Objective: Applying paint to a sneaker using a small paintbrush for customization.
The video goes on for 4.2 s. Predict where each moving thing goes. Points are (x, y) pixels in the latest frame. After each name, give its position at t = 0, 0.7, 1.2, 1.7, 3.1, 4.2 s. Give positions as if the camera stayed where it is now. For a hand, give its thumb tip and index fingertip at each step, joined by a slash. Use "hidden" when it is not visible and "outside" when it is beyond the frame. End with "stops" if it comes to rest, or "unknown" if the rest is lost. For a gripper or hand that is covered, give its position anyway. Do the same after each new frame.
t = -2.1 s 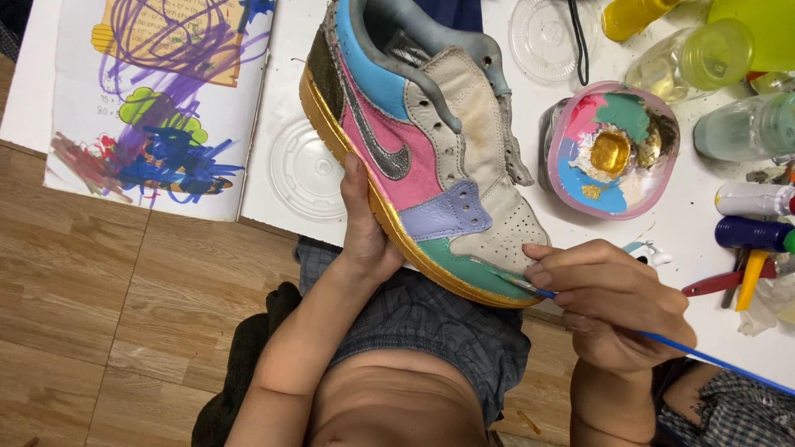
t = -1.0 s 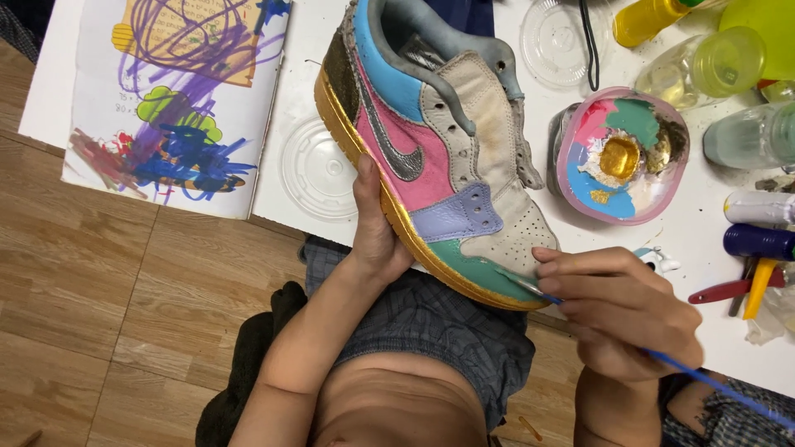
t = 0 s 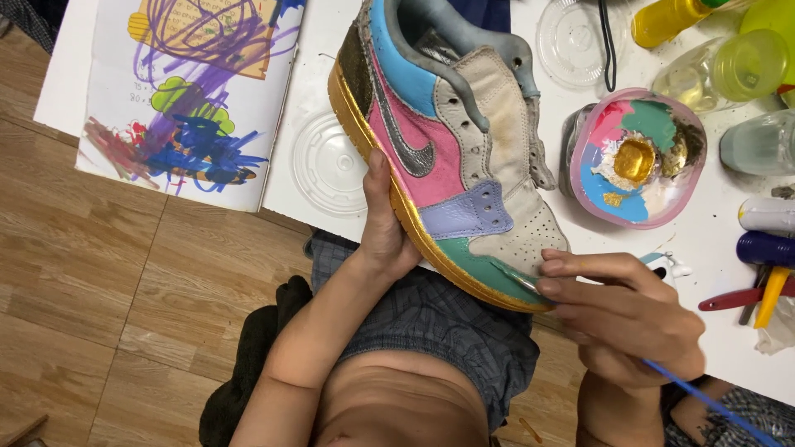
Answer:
right hand: (588, 338)/(557, 317) (582, 332)/(557, 314) (579, 318)/(550, 311) (590, 317)/(582, 320) (572, 318)/(562, 308) (575, 328)/(560, 314)

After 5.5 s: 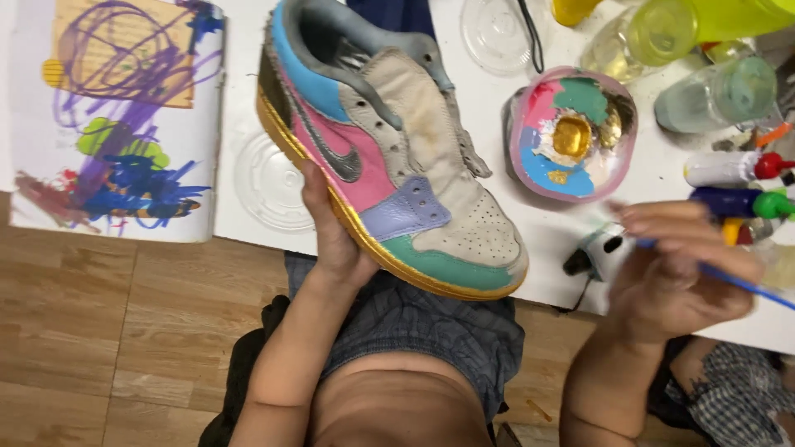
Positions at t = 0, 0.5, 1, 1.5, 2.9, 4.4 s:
small blue paintbrush: (702, 267) (709, 138) (714, 117) (639, 325) (609, 339) (592, 348)
right hand: (674, 252)/(669, 241) (639, 101)/(635, 107) (634, 97)/(635, 106) (586, 306)/(558, 301) (554, 317)/(531, 303) (534, 311)/(515, 303)

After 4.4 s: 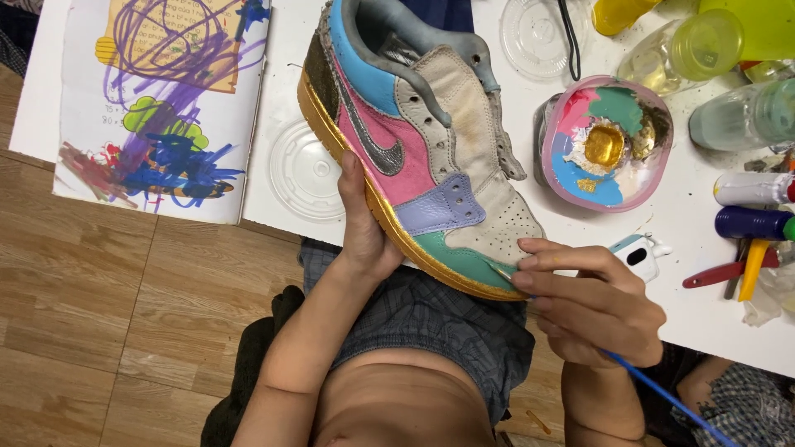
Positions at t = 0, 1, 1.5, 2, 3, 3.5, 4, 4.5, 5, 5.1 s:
small blue paintbrush: (615, 356) (668, 316) (659, 337) (662, 329) (741, 277) (778, 159) (760, 148) (761, 149) (705, 292) (702, 290)
left hand: (346, 159)/(400, 120) (344, 159)/(394, 115) (342, 158)/(397, 117) (342, 158)/(393, 118) (340, 168)/(406, 117) (343, 158)/(399, 110) (340, 157)/(394, 111) (341, 158)/(396, 109) (339, 155)/(390, 110) (338, 155)/(387, 107)
right hand: (557, 316)/(537, 307) (631, 316)/(594, 294) (589, 312)/(565, 299) (595, 311)/(571, 293) (739, 265)/(724, 262) (705, 122)/(701, 127) (682, 115)/(672, 118) (721, 127)/(721, 130) (660, 303)/(630, 281) (653, 298)/(623, 279)

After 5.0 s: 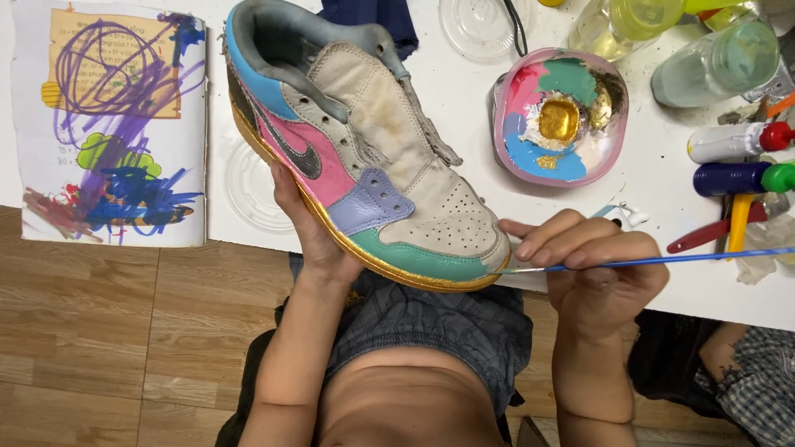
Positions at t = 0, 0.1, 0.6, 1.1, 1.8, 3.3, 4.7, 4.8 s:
small blue paintbrush: (646, 261) (642, 259) (635, 264) (634, 278) (630, 287) (650, 272) (648, 256) (653, 259)
right hand: (601, 278)/(577, 258) (593, 273)/(570, 257) (597, 281)/(569, 261) (588, 291)/(562, 275) (590, 294)/(567, 275) (597, 277)/(577, 270) (612, 263)/(577, 249) (613, 269)/(575, 255)

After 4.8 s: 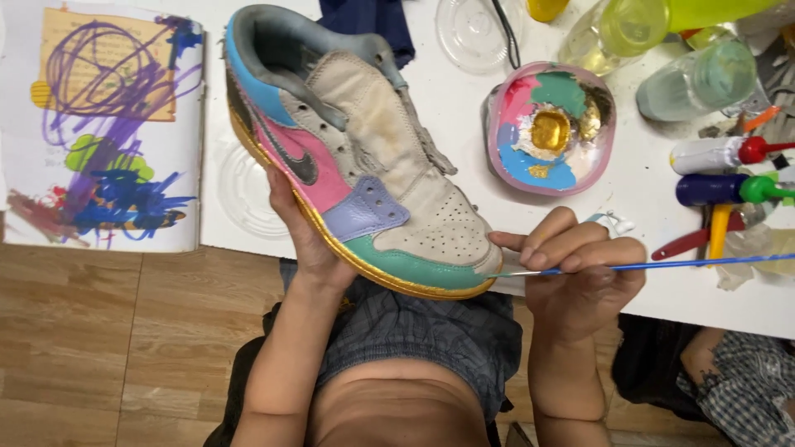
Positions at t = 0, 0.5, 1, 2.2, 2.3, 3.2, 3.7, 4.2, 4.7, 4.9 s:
small blue paintbrush: (640, 266) (638, 281) (665, 274) (580, 331) (557, 334) (561, 305) (541, 313) (537, 311) (547, 276) (534, 272)
left hand: (270, 174)/(331, 120) (270, 176)/(327, 122) (268, 175)/(333, 119) (256, 158)/(323, 117) (254, 157)/(324, 117) (255, 160)/(330, 114) (257, 166)/(325, 124) (257, 160)/(331, 116) (256, 163)/(327, 121) (268, 179)/(327, 120)
right hand: (602, 275)/(566, 262) (588, 283)/(561, 269) (668, 285)/(645, 257) (553, 312)/(528, 293) (527, 290)/(512, 285) (525, 298)/(514, 286) (506, 301)/(492, 293) (510, 294)/(497, 294) (503, 257)/(499, 260) (511, 241)/(496, 259)

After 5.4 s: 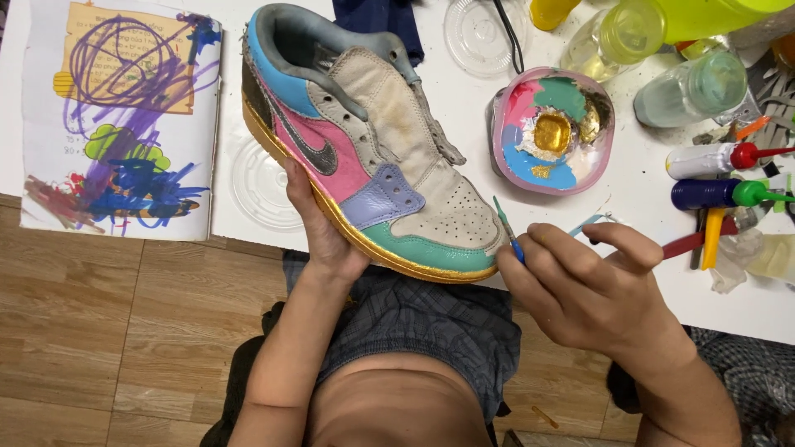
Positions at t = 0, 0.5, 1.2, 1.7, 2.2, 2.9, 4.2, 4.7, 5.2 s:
multicolored Nike sneaker: (366, 147) (368, 146) (369, 147) (367, 146) (366, 146) (365, 159) (368, 170) (357, 167) (393, 162)
small blue paintbrush: (523, 261) (536, 268) (548, 283) (558, 291) (635, 256) (568, 35) (603, 9) (770, 185) (632, 319)
left hand: (289, 170)/(344, 118) (288, 168)/(341, 114) (291, 167)/(340, 118) (289, 169)/(341, 115) (288, 169)/(346, 118) (285, 169)/(344, 121) (289, 169)/(334, 129) (287, 168)/(322, 126) (299, 198)/(374, 127)
right hand: (517, 250)/(506, 253) (534, 260)/(517, 260) (536, 265)/(527, 278) (551, 279)/(537, 290) (587, 236)/(603, 245) outside outside (725, 185)/(678, 136) (552, 308)/(637, 251)

